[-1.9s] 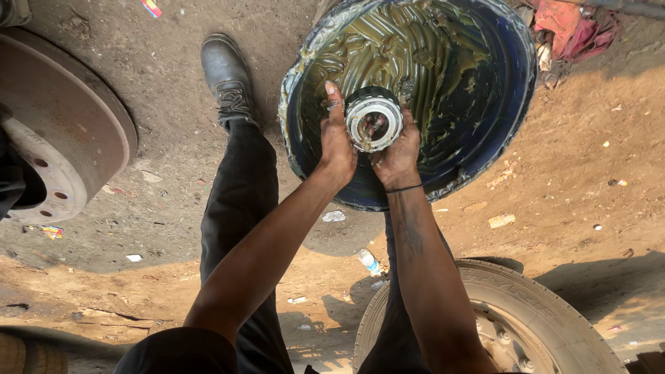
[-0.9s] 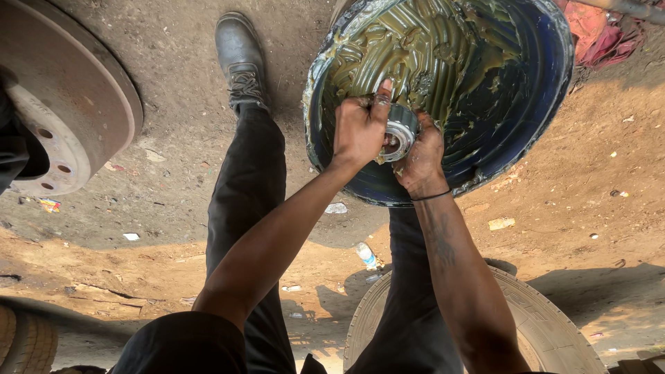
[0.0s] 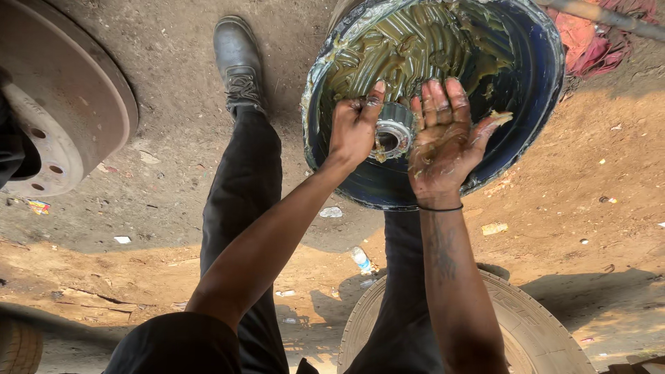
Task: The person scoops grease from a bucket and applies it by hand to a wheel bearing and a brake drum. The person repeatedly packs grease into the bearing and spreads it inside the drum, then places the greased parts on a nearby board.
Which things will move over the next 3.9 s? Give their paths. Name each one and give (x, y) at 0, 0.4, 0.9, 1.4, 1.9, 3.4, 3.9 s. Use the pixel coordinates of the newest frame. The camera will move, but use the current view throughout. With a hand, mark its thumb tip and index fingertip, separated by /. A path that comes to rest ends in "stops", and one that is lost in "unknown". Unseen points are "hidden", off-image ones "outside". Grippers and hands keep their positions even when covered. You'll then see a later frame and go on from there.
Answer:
left hand: (381, 87)/(372, 125) (389, 93)/(378, 127) (390, 93)/(377, 126) (392, 98)/(381, 133) (382, 85)/(372, 122) (381, 90)/(369, 128) (371, 80)/(366, 109)
right hand: (501, 122)/(450, 88) (448, 106)/(423, 100) (420, 117)/(410, 117) (417, 121)/(397, 115) (478, 93)/(422, 82) (383, 133)/(385, 134) (445, 102)/(425, 116)

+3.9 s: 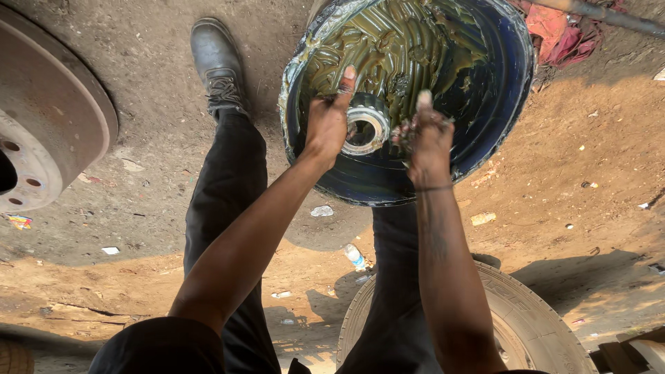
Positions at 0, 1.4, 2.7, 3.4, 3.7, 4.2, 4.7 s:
tapered roller wheel bearing: (365, 125) (375, 140) (367, 135) (373, 137) (375, 134) (384, 118) (378, 122)
left hand: (350, 77)/(348, 106) (374, 91)/(357, 137) (369, 90)/(349, 132) (371, 87)/(364, 125) (374, 88)/(358, 131) (371, 82)/(366, 111) (374, 74)/(361, 125)
right hand: (425, 97)/(407, 111) (392, 118)/(374, 116) (463, 125)/(411, 95) (397, 106)/(376, 109) (396, 109)/(377, 110) (392, 130)/(400, 104) (413, 106)/(413, 103)

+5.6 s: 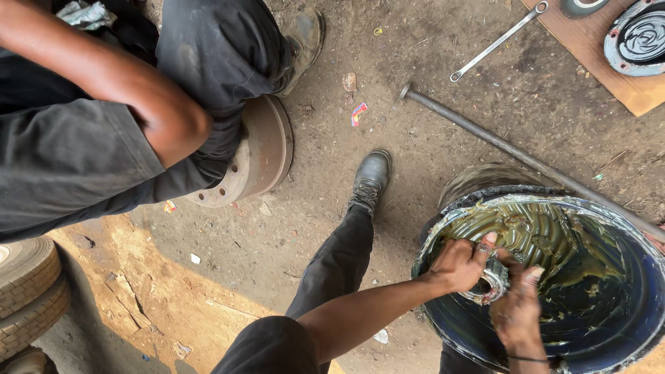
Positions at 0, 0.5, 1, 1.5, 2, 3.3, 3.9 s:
tapered roller wheel bearing: (486, 278) (496, 279) (504, 276) (499, 280) (481, 282) (470, 256) (472, 257)
left hand: (492, 241)/(468, 274) (505, 270)/(473, 281) (493, 257)/(485, 275) (489, 249)/(478, 282) (469, 252)/(458, 280) (461, 245)/(481, 260) (458, 241)/(479, 262)
right hand: (523, 272)/(516, 257) (484, 278)/(498, 264) (492, 274)/(499, 268) (496, 269)/(502, 265) (484, 279)/(494, 270) (499, 244)/(512, 247) (477, 255)/(472, 251)

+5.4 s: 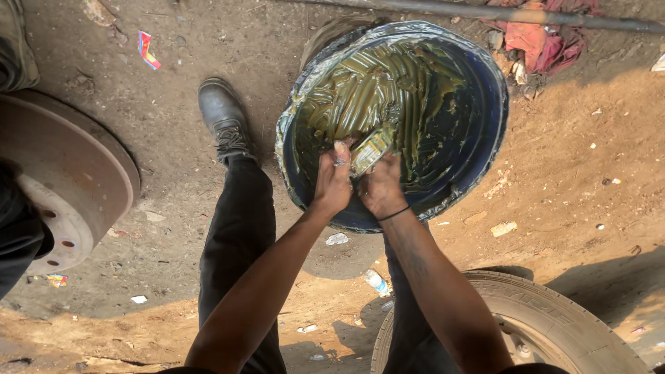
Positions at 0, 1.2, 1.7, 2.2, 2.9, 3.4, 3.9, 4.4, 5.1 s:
tapered roller wheel bearing: (372, 152) (359, 163) (391, 153) (375, 150) (386, 161) (368, 155) (373, 166) (355, 145) (363, 145)
left hand: (340, 144)/(356, 157) (335, 137)/(346, 139) (350, 167)/(373, 145) (336, 145)/(359, 139) (349, 166)/(371, 150) (332, 144)/(357, 138) (335, 160)/(367, 152) (314, 143)/(344, 130) (325, 145)/(346, 128)
right hand: (366, 142)/(369, 133) (372, 163)/(358, 145) (387, 153)/(391, 125) (392, 184)/(399, 158) (376, 151)/(382, 133) (380, 180)/(385, 150) (403, 124)/(364, 132) (513, 193)/(452, 154) (352, 256)/(386, 204)

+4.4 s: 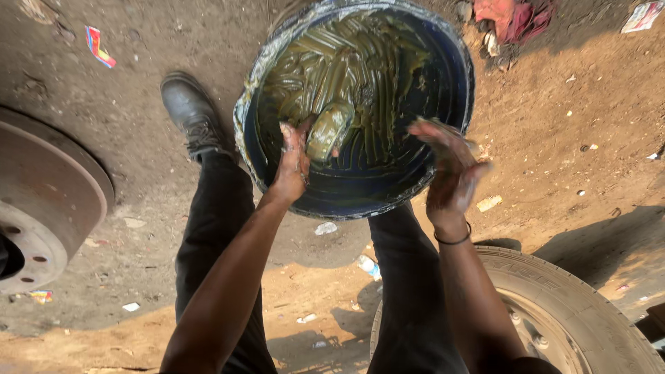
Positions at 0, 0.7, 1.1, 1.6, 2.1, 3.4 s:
tapered roller wheel bearing: (329, 131) (336, 130) (338, 130) (345, 127) (334, 121) (302, 154)
left hand: (285, 132)/(317, 117) (295, 132)/(318, 114) (302, 131)/(321, 115) (312, 131)/(336, 115) (294, 124)/(313, 113) (231, 165)/(290, 132)
right hand: (483, 165)/(423, 131) (336, 243)/(365, 188) (427, 211)/(392, 210) (433, 219)/(394, 206) (356, 245)/(387, 204) (321, 222)/(343, 164)

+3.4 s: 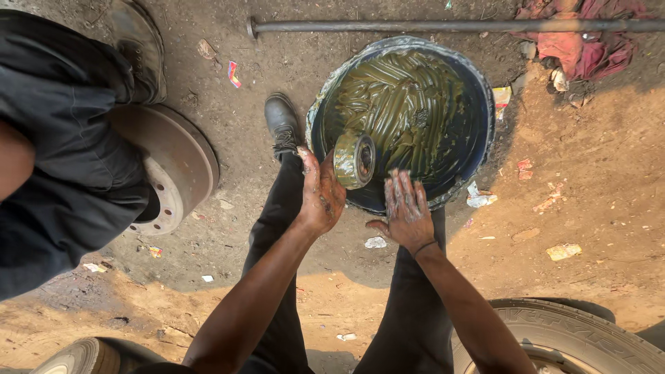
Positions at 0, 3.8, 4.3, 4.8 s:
left hand: (300, 157)/(349, 143) (309, 36)/(340, 54) (305, 50)/(334, 65) (307, 53)/(332, 64)

